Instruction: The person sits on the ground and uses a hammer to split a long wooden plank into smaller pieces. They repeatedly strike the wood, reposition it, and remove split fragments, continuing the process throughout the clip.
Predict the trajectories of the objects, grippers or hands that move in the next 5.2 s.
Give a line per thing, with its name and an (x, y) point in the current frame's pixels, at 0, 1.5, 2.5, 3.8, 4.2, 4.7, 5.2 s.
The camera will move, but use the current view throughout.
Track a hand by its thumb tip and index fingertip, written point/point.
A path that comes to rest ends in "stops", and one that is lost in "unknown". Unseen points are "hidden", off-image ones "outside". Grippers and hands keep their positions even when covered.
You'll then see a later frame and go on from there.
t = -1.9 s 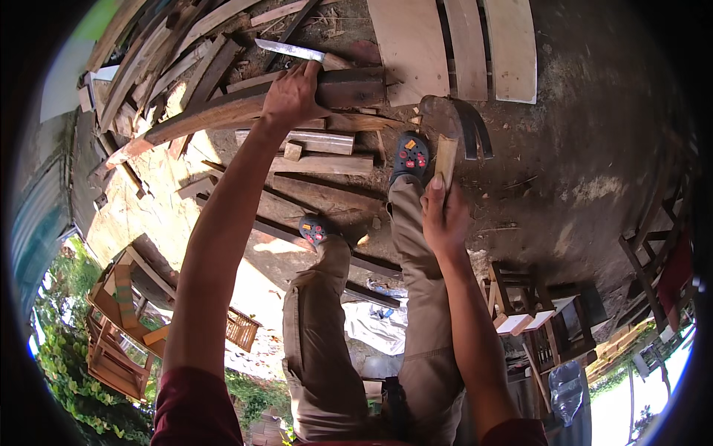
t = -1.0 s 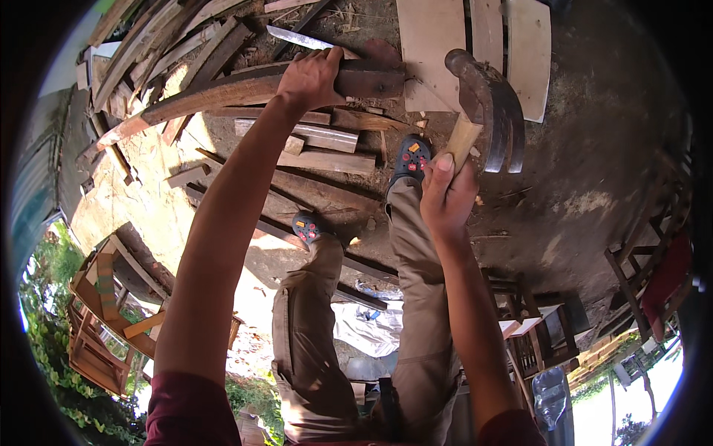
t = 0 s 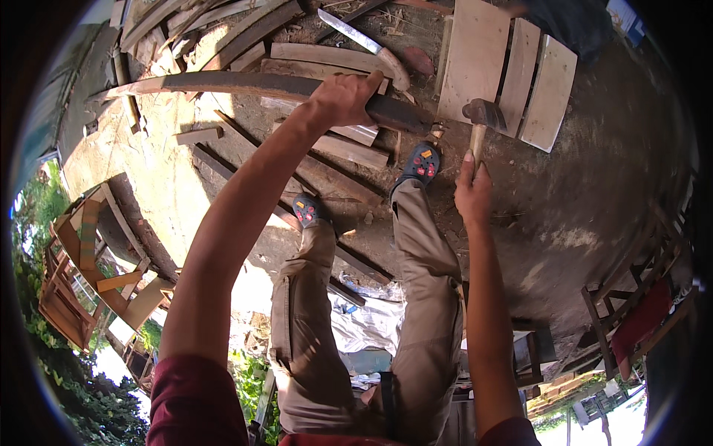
claw hammer with wooden handle: (478, 136) (469, 153) (411, 174) (411, 174) (411, 174) (408, 175) (403, 191)
long dark wooden beam: (267, 85) (318, 233) stops
long brown plank with a nail: (278, 212) (278, 212) (278, 212) (340, 249) (339, 250) (333, 236) (331, 233)
left hand: (370, 125)/(372, 75) (357, 219)/(345, 214) (390, 191)/(385, 186) (413, 230)/(400, 244) (377, 257)/(378, 245) (370, 236)/(367, 224) (360, 231)/(369, 214)
right hand: (466, 156)/(465, 165) (479, 167)/(488, 158) (385, 182)/(365, 187) (386, 230)/(375, 242) (387, 231)/(375, 244) (409, 172)/(395, 163) (409, 189)/(406, 179)

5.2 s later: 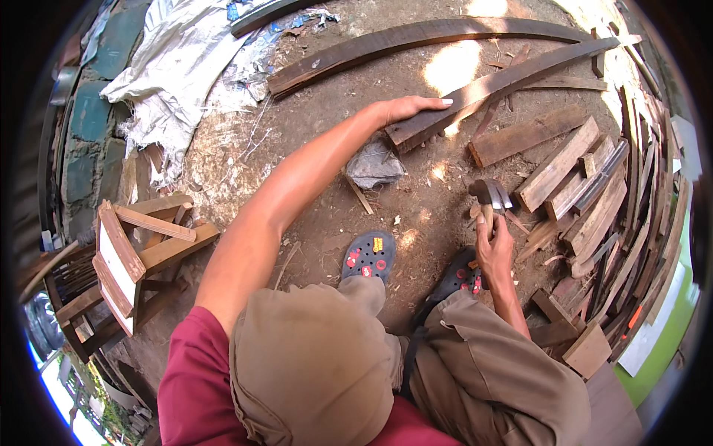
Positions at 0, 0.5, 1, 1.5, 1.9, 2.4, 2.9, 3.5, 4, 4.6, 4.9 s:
claw hammer with wooden handle: (488, 212) (422, 194) (420, 176) (464, 194) (465, 216) (451, 207) (427, 173) (447, 177) (488, 187) (493, 203) (485, 209)
long brown plank with a nail: (515, 76) (513, 80) (516, 80) (518, 81) (524, 85) (518, 85) (529, 82) (527, 82) (517, 83) stops
left hand: (454, 104)/(448, 128) (462, 111)/(451, 132) (465, 119)/(450, 135) (465, 131)/(446, 120) (455, 124)/(453, 130) (456, 132)/(440, 124) (460, 131)/(443, 119) (459, 129)/(438, 114) (457, 119)/(440, 120) (466, 95)/(481, 134) (476, 117)/(464, 122)
right hand: (480, 219)/(485, 218) (417, 212)/(420, 181) (422, 197)/(425, 186) (452, 204)/(462, 188) (449, 222)/(460, 210) (439, 219)/(447, 200) (424, 191)/(434, 174) (420, 196)/(432, 174) (475, 188)/(478, 187) (480, 193)/(476, 206) (472, 202)/(470, 215)

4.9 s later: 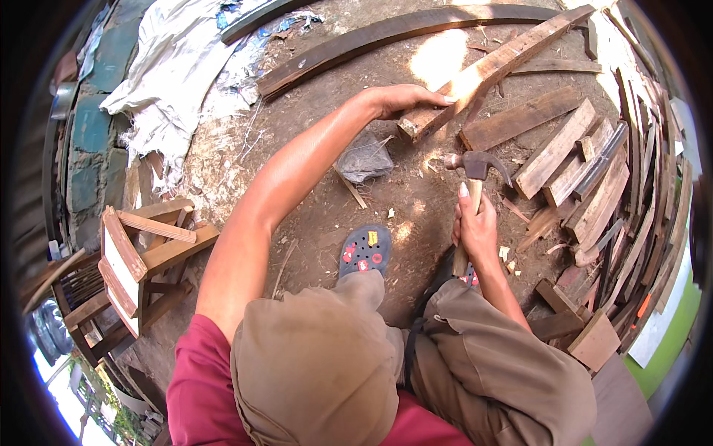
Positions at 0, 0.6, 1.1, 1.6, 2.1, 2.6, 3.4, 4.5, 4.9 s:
claw hammer with wooden handle: (474, 195) (465, 206) (464, 195) (462, 197) (456, 195) (457, 195) (439, 178) (452, 187) (451, 175)
long brown plank with a nail: (499, 64) (495, 71) (479, 74) (480, 75) (482, 75) (483, 77) (498, 65) (512, 64) (525, 74)
left hand: (456, 102)/(448, 110) (435, 139)/(410, 133) (425, 140)/(411, 132) (432, 133)/(421, 131) (433, 129)/(423, 129) (436, 130)/(425, 132) (433, 130)/(434, 115) (437, 143)/(429, 109) (440, 124)/(436, 127)
right hand: (461, 189)/(461, 204) (450, 199)/(451, 212) (449, 188)/(452, 203) (448, 191)/(451, 207) (441, 191)/(445, 205) (441, 193)/(445, 203) (427, 159)/(423, 182) (449, 173)/(441, 188) (444, 151)/(439, 164)

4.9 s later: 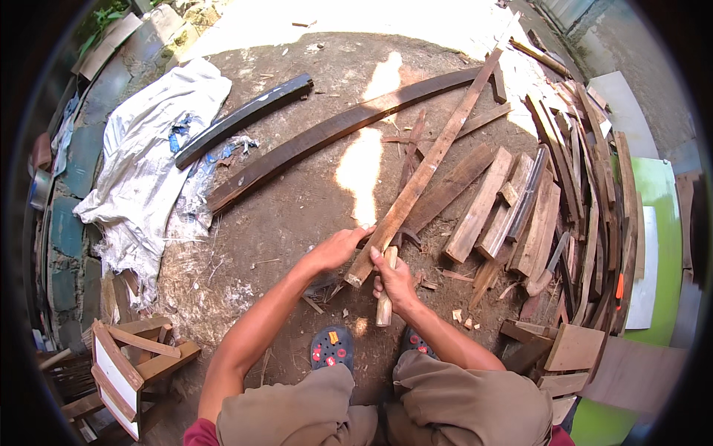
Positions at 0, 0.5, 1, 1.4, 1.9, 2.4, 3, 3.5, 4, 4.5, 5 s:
claw hammer with wooden handle: (389, 268) (405, 270) (401, 271) (381, 263) (410, 288) (420, 285) (407, 286) (400, 289) (398, 288) (389, 291) (406, 287)
long dark wooden beam: (345, 122) (357, 122) (313, 110) (293, 112) stops
long brown plank with a nail: (435, 156) (448, 158) (443, 161) (424, 149) (400, 136) (431, 161) (399, 161) (397, 162) (376, 151) (389, 151) (384, 149)
left hand: (370, 227)/(369, 228) (276, 178)/(267, 152) (238, 161)/(227, 150) (386, 223)/(370, 213) (354, 209)/(339, 188) (397, 242)/(383, 224) (366, 221)/(361, 220) (369, 219)/(362, 212) (349, 202)/(343, 200) (367, 198)/(356, 197) (363, 197)/(355, 200)
right hand: (378, 250)/(377, 260) (389, 257)/(390, 265) (381, 257)/(385, 266) (358, 251)/(366, 261) (391, 282)/(397, 287) (405, 275)/(405, 283) (393, 283)/(396, 287) (382, 289)/(389, 291) (381, 292)/(388, 291) (375, 294)/(382, 294) (392, 287)/(396, 290)

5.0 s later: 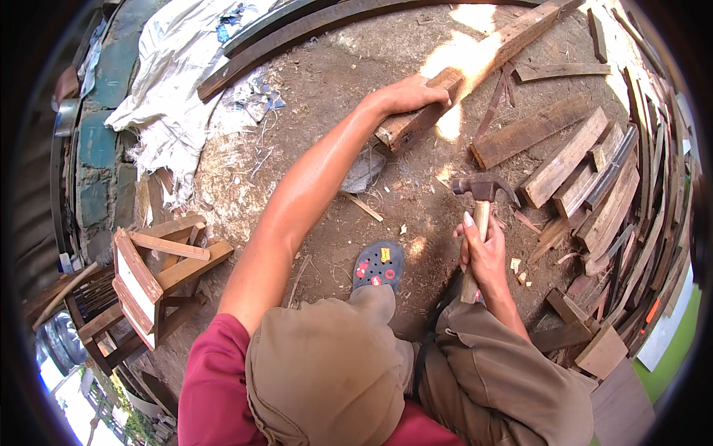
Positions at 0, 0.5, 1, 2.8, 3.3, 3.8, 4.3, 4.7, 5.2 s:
claw hammer with wooden handle: (480, 220) (473, 223) (465, 224) (482, 230) (480, 225) (480, 222) (417, 207) (374, 181) (334, 206)
long brown plank with a nail: (485, 58) (481, 63) (494, 56) (474, 59) (460, 35) (469, 38) (467, 38) (454, 42) (452, 48)
left hand: (453, 104)/(440, 106) (442, 98)/(444, 107) (435, 104)/(437, 111) (426, 108)/(420, 103) (413, 73)/(409, 83) (417, 84)/(413, 88) (418, 80)/(410, 70) (419, 79)/(417, 84) (420, 84)/(421, 85)
right hand: (467, 216)/(467, 220) (458, 221)/(460, 222) (447, 225)/(454, 220) (470, 223)/(469, 230) (469, 218)/(467, 225) (466, 222)/(466, 220) (407, 218)/(413, 198) (366, 204)/(367, 182) (335, 203)/(350, 190)

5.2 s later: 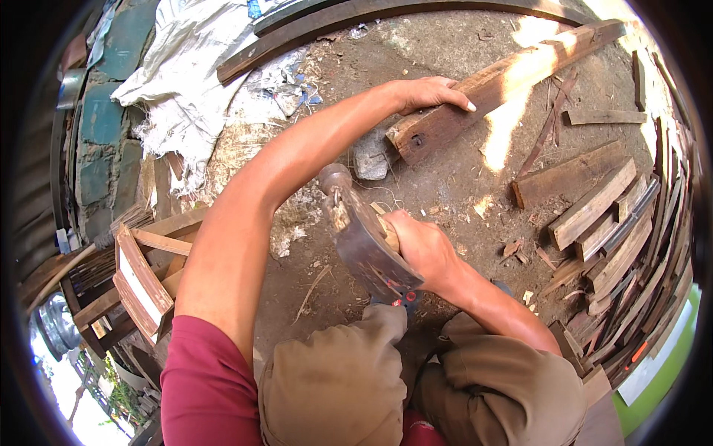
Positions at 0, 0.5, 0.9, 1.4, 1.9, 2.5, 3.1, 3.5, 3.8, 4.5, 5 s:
claw hammer with wooden handle: (373, 234) (410, 183) (473, 268) (488, 272) (488, 281) (495, 286) (513, 265) (514, 253) (512, 254) (514, 264) (516, 253)
long brown plank with a nail: (513, 76) (519, 74) (532, 91) (543, 108) (547, 136) (533, 152) (543, 151) (544, 148) stops
left hand: (477, 109)/(469, 105) (475, 110)/(466, 103) (496, 142)/(465, 124) (500, 166)/(458, 111) (518, 177)/(493, 163) (516, 165)/(506, 178) (525, 172)/(499, 165) (517, 160)/(493, 160) (522, 162)/(488, 154) (507, 161)/(482, 165) (502, 161)/(477, 172)
right hand: (375, 232)/(392, 217) (399, 201)/(409, 202) (462, 277)/(467, 274) (477, 279)/(479, 279) (477, 287)/(480, 280) (486, 294)/(487, 278) (503, 277)/(511, 262) (498, 265)/(515, 246) (496, 266)/(513, 246) (502, 283)/(510, 253) (501, 264)/(521, 240)

